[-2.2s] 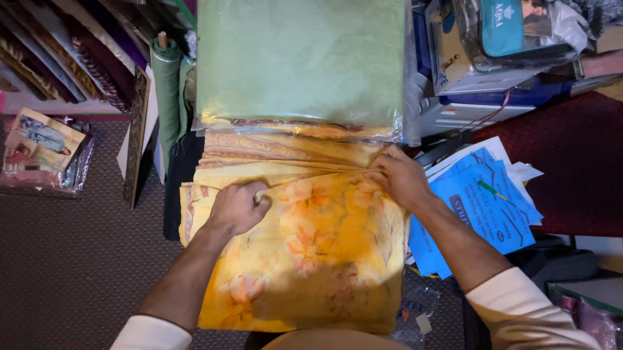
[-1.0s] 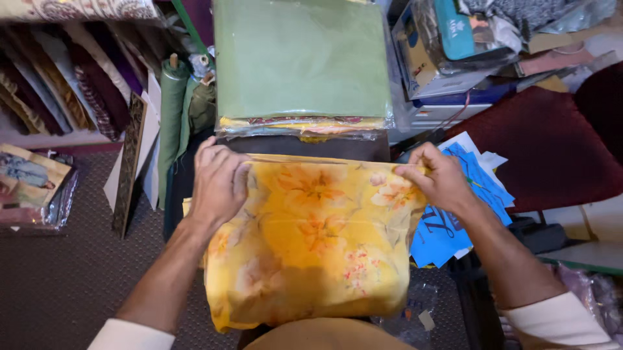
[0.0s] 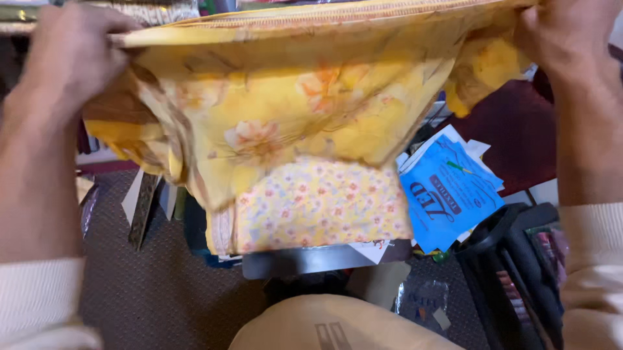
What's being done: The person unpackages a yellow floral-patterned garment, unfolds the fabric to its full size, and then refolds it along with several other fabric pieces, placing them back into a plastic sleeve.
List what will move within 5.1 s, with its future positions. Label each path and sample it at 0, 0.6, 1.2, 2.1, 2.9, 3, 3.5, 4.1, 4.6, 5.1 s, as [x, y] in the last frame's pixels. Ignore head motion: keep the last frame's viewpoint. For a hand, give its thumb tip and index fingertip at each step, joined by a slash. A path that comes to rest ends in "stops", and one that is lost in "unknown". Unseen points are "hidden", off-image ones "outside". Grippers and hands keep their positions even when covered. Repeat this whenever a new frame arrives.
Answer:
yellow fabric with large orange flowers: [307, 97] [324, 199] [317, 196] [314, 172] [277, 208] [291, 201] [322, 217] [329, 210] [363, 200] [310, 207]
left hand: [126, 50]/[141, 39] [199, 284]/[217, 277] [186, 180]/[189, 185] [231, 206]/[240, 215] [214, 218]/[209, 206] [294, 229]/[288, 217] [260, 218]/[239, 212] [287, 195]/[284, 199] [355, 206]/[330, 197] [267, 196]/[261, 199]

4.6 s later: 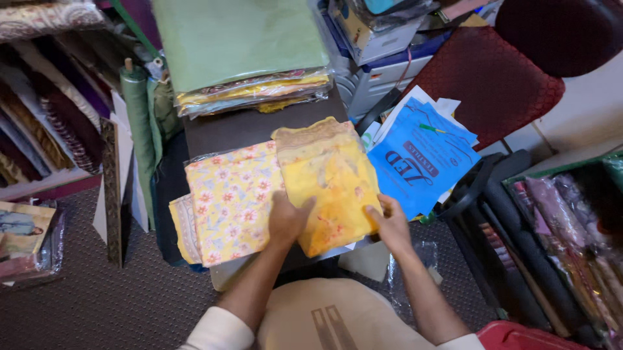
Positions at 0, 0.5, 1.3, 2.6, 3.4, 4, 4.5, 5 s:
yellow fabric with large orange flowers: [326, 190] [270, 207] [262, 197] [254, 198] hidden hidden hidden hidden
cream embroidered and floral-print fabric set: [238, 201] [238, 201] [238, 201] [194, 224] [282, 190] [301, 187] [295, 179] [264, 192]
left hand: [317, 199]/[291, 192] [219, 205]/[216, 207] [223, 191]/[201, 179] [155, 236]/[162, 230] [287, 243]/[278, 204] [314, 238]/[298, 195] [210, 197]/[236, 185] [222, 217]/[214, 215]
right hand: [366, 205]/[378, 196] [337, 250]/[329, 240] [294, 195]/[301, 183] [288, 198]/[294, 197] [386, 195]/[392, 190] [401, 177]/[395, 175] [299, 233]/[308, 206] [301, 234]/[286, 222]

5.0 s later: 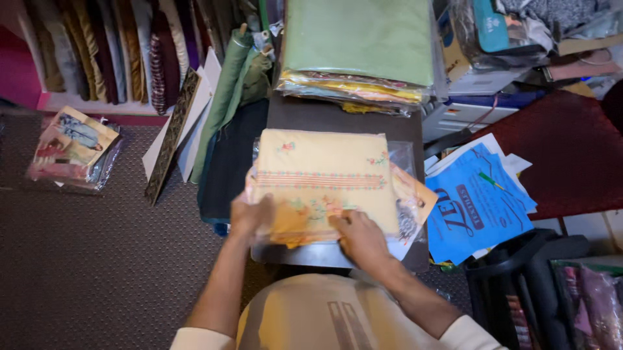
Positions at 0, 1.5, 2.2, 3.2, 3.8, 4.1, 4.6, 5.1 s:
cream embroidered and floral-print fabric set: [323, 185] [328, 183] [331, 180] stops
left hand: [278, 194]/[269, 189] [273, 175]/[264, 149] [267, 207]/[255, 200] [282, 207]/[287, 196] [289, 202]/[282, 208] [305, 201]/[308, 195] [308, 210]/[294, 190] [297, 225]/[290, 188]
right hand: [344, 237]/[333, 220] [277, 207]/[295, 181] [319, 191]/[318, 180] [322, 203]/[321, 189] [319, 208]/[319, 196] [318, 206]/[317, 194] [317, 208]/[315, 195] [290, 234]/[297, 201]

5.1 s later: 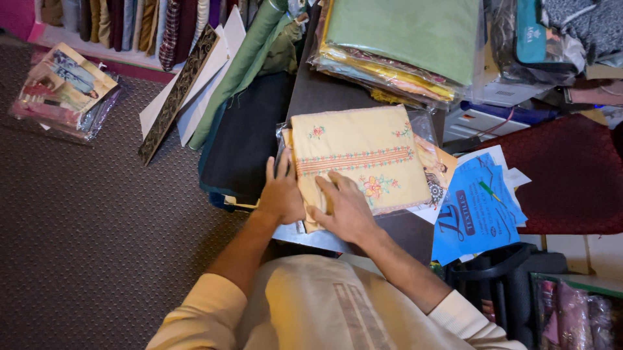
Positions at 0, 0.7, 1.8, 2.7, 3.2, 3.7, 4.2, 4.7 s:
cream embroidered and floral-print fabric set: [356, 163] [360, 160] [361, 161] [365, 159] [363, 157] [360, 161] [379, 185] [370, 186]
left hand: [313, 203]/[311, 164] [323, 210]/[317, 214] [321, 213]/[317, 213] [327, 186]/[312, 179] [319, 184]/[308, 173] [311, 179]/[294, 182] [342, 168]/[331, 160] [319, 193]/[305, 165]
right hand: [308, 211]/[318, 179] [323, 228]/[334, 186] [330, 226]/[334, 190] [326, 230]/[335, 188] [324, 241]/[330, 191] [329, 233]/[331, 201] [386, 225]/[413, 216] [357, 229]/[381, 225]

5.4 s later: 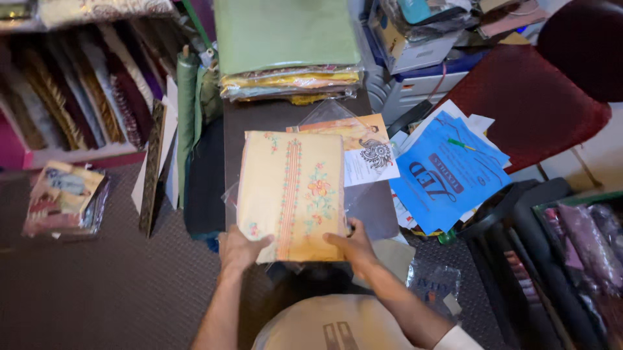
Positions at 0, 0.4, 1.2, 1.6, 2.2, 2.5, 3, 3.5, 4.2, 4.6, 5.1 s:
cream embroidered and floral-print fabric set: [292, 196] [304, 194] [367, 218] [391, 249] [404, 244] [392, 257] [334, 273] [341, 236] [349, 218] [336, 194] [317, 180]
clear plastic sleeve with red logo: [326, 117] [326, 117] [278, 185] [315, 178] [240, 178] [243, 178] [237, 174] [234, 165] [234, 160] [221, 162] [209, 150]
left hand: [273, 239]/[245, 229] [287, 237]/[270, 240] [262, 192]/[250, 180] [269, 188]/[269, 182] [243, 226]/[221, 227] [284, 232]/[250, 210] [257, 225]/[255, 222] [259, 237]/[256, 229] [263, 221]/[260, 215] [259, 216]/[255, 209] [257, 211]/[249, 206]
right hand: [319, 231]/[338, 219] [345, 224]/[347, 220] [388, 266]/[384, 252] [412, 298]/[411, 280] [435, 289]/[429, 269] [440, 292]/[423, 276] [395, 286]/[373, 279] [383, 261]/[377, 246] [382, 248]/[389, 231] [373, 210]/[384, 197] [274, 217]/[273, 201]

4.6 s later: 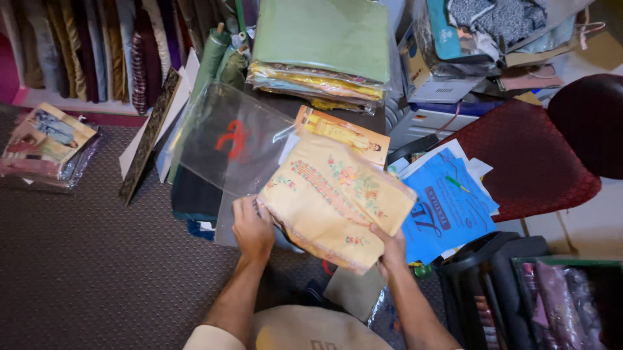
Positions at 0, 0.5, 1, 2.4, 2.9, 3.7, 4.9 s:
cream embroidered and floral-print fabric set: [337, 201] [325, 183] [330, 185] [332, 192] [339, 195] [307, 176] [277, 171]
clear plastic sleeve with red logo: [236, 143] [226, 130] [226, 129] [241, 129] [270, 151] [257, 129] [257, 146]
left hand: [258, 205]/[256, 198] [255, 200]/[248, 194] [253, 201]/[254, 200] [263, 209]/[263, 204] [300, 233]/[304, 238] [273, 203]/[276, 206] [302, 194]/[296, 196]
right hand: [370, 224]/[383, 215] [274, 210]/[276, 194] [259, 198]/[265, 201] [330, 136]/[324, 136] [370, 160]/[368, 166] [340, 243]/[312, 197] [312, 217]/[284, 193]

